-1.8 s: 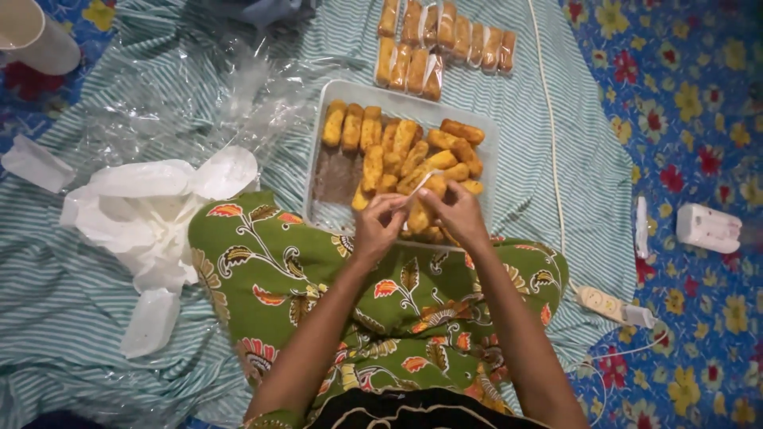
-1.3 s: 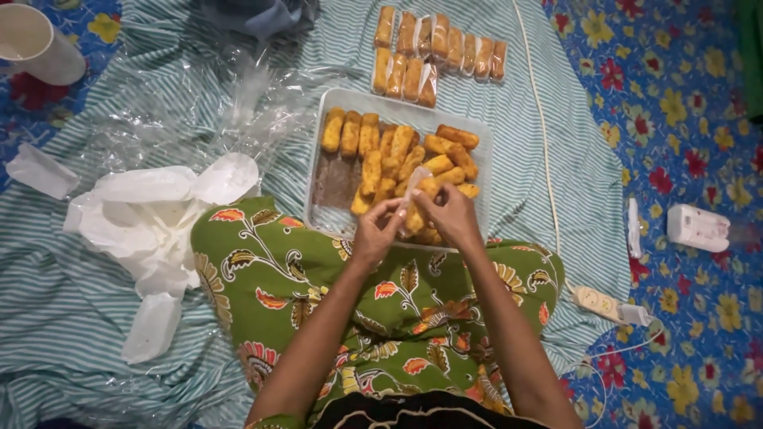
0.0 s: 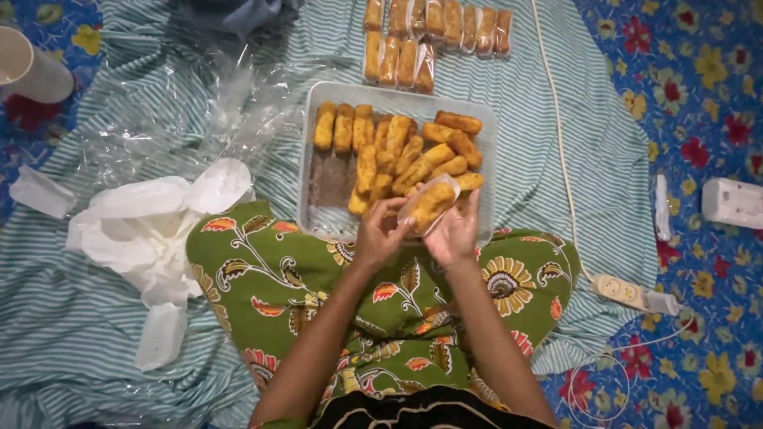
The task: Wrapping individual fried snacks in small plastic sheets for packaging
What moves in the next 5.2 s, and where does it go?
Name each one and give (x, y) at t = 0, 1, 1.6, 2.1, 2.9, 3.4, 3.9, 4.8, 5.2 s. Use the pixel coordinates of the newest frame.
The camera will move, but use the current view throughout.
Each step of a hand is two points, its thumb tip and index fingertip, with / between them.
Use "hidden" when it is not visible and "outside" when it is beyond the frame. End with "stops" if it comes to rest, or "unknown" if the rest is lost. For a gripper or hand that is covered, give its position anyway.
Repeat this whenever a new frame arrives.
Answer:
fried snack roll: (429, 204) (431, 199) (427, 202) (428, 204) (421, 208) (416, 210) (388, 201) (432, 178) (431, 177)
white paper liner: (430, 203) (432, 197) (429, 199) (430, 200) (425, 202) (419, 204) (398, 198) (437, 178) (436, 177)
left hand: (416, 222)/(408, 200) (419, 225)/(411, 203) (419, 227)/(408, 206) (421, 228)/(408, 209) (426, 231)/(413, 199) (417, 229)/(405, 198) (399, 221)/(384, 194) (426, 195)/(425, 176) (413, 189)/(419, 176)
right hand: (480, 191)/(432, 178) (461, 198)/(440, 179) (458, 204)/(435, 184) (461, 198)/(437, 181) (467, 196)/(434, 177) (462, 202)/(430, 182) (488, 193)/(446, 173) (530, 217)/(500, 195) (532, 216)/(501, 193)

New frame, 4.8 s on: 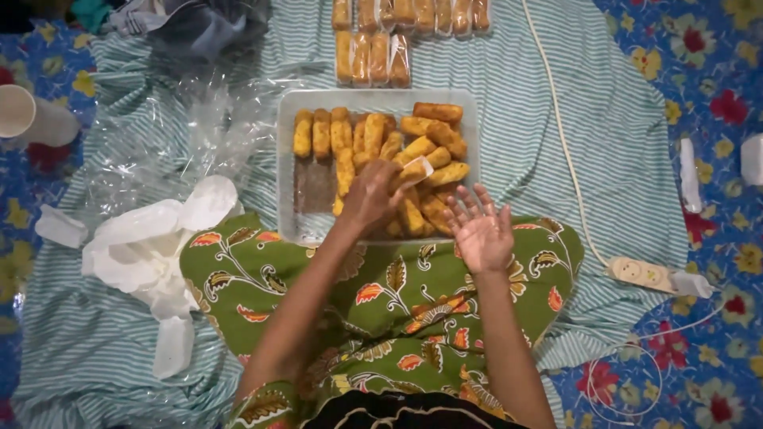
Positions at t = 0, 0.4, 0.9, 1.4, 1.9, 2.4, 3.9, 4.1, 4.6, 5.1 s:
fried snack roll: (408, 174) (406, 172) (400, 176) (391, 181) (381, 183) stops
white paper liner: (412, 173) (411, 172) (405, 175) (396, 179) (383, 183) stops
small clear plastic bag: hidden hidden hidden hidden hidden hidden (104, 136) (118, 155) (228, 203) (256, 162)
bunch of clear plastic bags: (215, 125) (215, 125) (215, 125) (215, 125) (215, 125) (215, 125) (165, 123) (180, 138) (200, 134) (214, 126)
left hand: (404, 192)/(401, 172) (390, 187)/(394, 172) (386, 191)/(385, 180) (388, 195)/(377, 183) (368, 205)/(359, 199) (307, 181)/(309, 171) (16, 115)/(6, 125) (42, 125)/(35, 133) (185, 169)/(180, 165) (179, 166)/(164, 146)
right hand: (509, 205)/(477, 185) (511, 203)/(478, 182) (508, 205)/(476, 182) (506, 208)/(474, 187) (506, 208)/(471, 189) (508, 207)/(473, 187) (484, 205)/(459, 189) (421, 204)/(417, 187) (220, 197)/(226, 169) (267, 156)/(269, 155)

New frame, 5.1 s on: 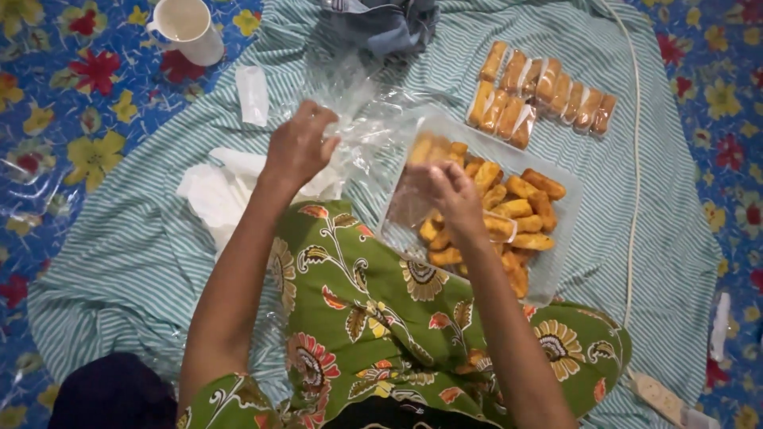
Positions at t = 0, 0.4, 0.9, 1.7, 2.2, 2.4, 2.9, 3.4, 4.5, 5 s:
small clear plastic bag: (420, 173) (485, 205) (513, 266) (507, 264) (519, 251) (508, 245) (511, 252) (509, 276) (490, 278) (482, 280)
left hand: (336, 144)/(336, 122) (439, 199)/(439, 166) (517, 270)/(514, 261) (503, 252)/(504, 216) (491, 270)/(486, 241) (494, 263)/(491, 246) (499, 281)/(494, 253) (498, 297)/(496, 283) (489, 294)/(487, 275) (482, 287)/(470, 270)
right hand: (435, 173)/(432, 172) (493, 216)/(483, 211) (541, 263)/(533, 254) (521, 267)/(521, 267) (544, 259)/(534, 256) (516, 256)/(516, 254) (515, 259)/(512, 256) (509, 275)/(511, 262) (487, 277)/(494, 276) (497, 275)/(503, 274)

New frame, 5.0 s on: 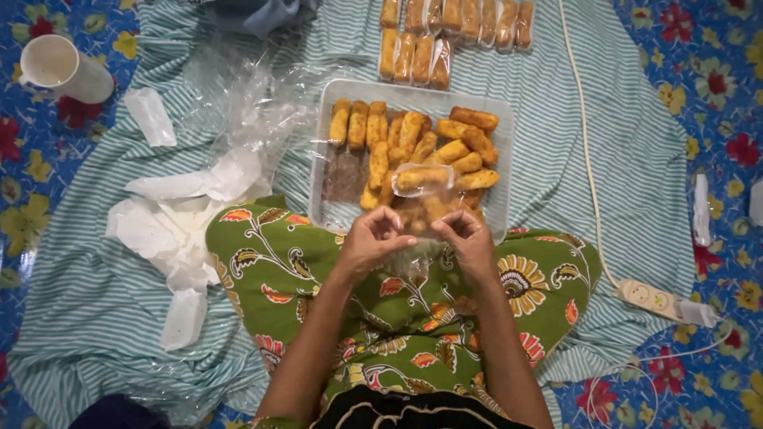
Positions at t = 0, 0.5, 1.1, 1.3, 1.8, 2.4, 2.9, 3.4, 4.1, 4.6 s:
small clear plastic bag: (417, 236) (420, 252) (427, 259) (437, 257) (420, 251) (413, 255) (410, 265) (419, 255) (441, 236) (447, 234)
left hand: (415, 243)/(399, 229) (409, 246)/(395, 213) (407, 224)/(409, 208) (401, 222)/(400, 209) (397, 224)/(401, 216) (388, 238)/(394, 234) (389, 288)/(386, 265) (403, 245)/(402, 242) (419, 256)/(426, 250) (410, 254)/(428, 251)
right hand: (433, 226)/(440, 224) (428, 254)/(437, 248) (431, 265)/(434, 251) (432, 246)/(440, 220) (425, 230)/(409, 216) (411, 232)/(407, 228) (418, 240)/(411, 237) (425, 248)/(428, 241) (492, 208)/(477, 186) (488, 212)/(484, 194)

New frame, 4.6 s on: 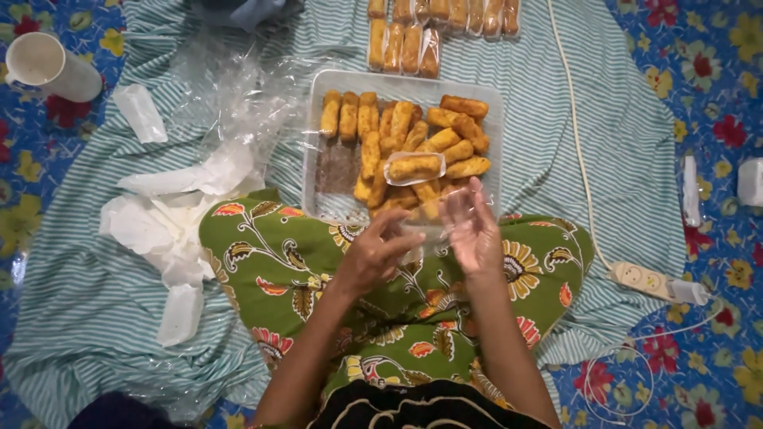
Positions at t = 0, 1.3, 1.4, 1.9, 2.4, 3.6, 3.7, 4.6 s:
white paper liner: (414, 168) (414, 168) (414, 168) (414, 168) (414, 168) (414, 168) (414, 168) (429, 166)
small clear plastic bag: (441, 222) (462, 206) (460, 205) (464, 205) (468, 211) (480, 201) (481, 205) (512, 194)
left hand: (405, 242)/(423, 238) (415, 229)/(426, 221) (425, 230)/(436, 221) (447, 261)/(444, 214) (455, 273)/(448, 227) (449, 240)/(448, 193) (438, 216)/(436, 175) (411, 184)/(412, 166)
right hand: (481, 198)/(477, 181) (525, 220)/(473, 181) (510, 219)/(464, 180) (475, 192)/(461, 181) (475, 199)/(461, 188) (486, 193)/(472, 182) (495, 190)/(480, 178) (522, 181)/(506, 167)

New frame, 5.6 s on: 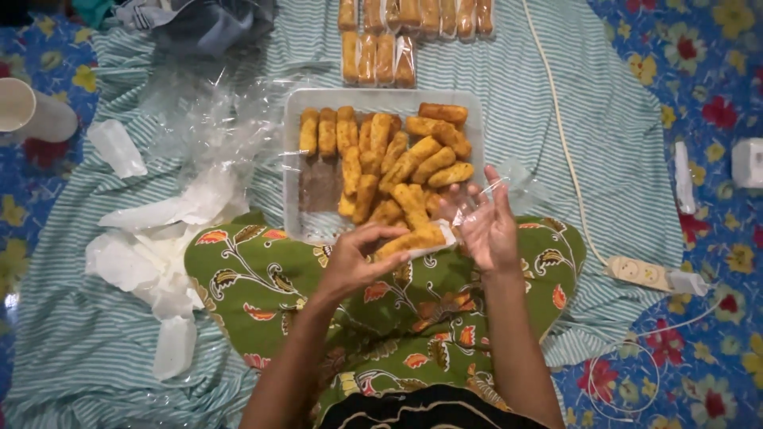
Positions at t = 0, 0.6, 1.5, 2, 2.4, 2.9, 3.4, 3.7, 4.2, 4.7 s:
fried snack roll: (409, 243) (425, 245) (435, 229) (427, 219) (436, 220) (429, 233) (429, 239) (430, 231) (445, 208) (445, 190)
white paper liner: (417, 243) (429, 243) (434, 224) (427, 209) (434, 208) (427, 218) (427, 227) (428, 216) (440, 196) (441, 179)
small clear plastic bag: (496, 197) (500, 201) (488, 190) (481, 181) (488, 182) (486, 181) (483, 182) (476, 180) (475, 168) (476, 156)
left hand: (405, 262)/(404, 233) (420, 262)/(414, 235) (434, 256)/(426, 222) (418, 249)/(414, 229) (420, 247)/(415, 230) (410, 270)/(403, 254) (407, 275)/(403, 269) (409, 265)/(408, 259) (423, 237)/(424, 232) (421, 217)/(423, 211)
right hand: (505, 187)/(487, 169) (499, 199)/(475, 178) (467, 197)/(456, 182) (439, 205)/(449, 174) (433, 216)/(444, 179) (503, 184)/(455, 159) (491, 184)/(450, 164) (455, 198)/(445, 167) (447, 196)/(444, 163) (449, 186)/(446, 162)

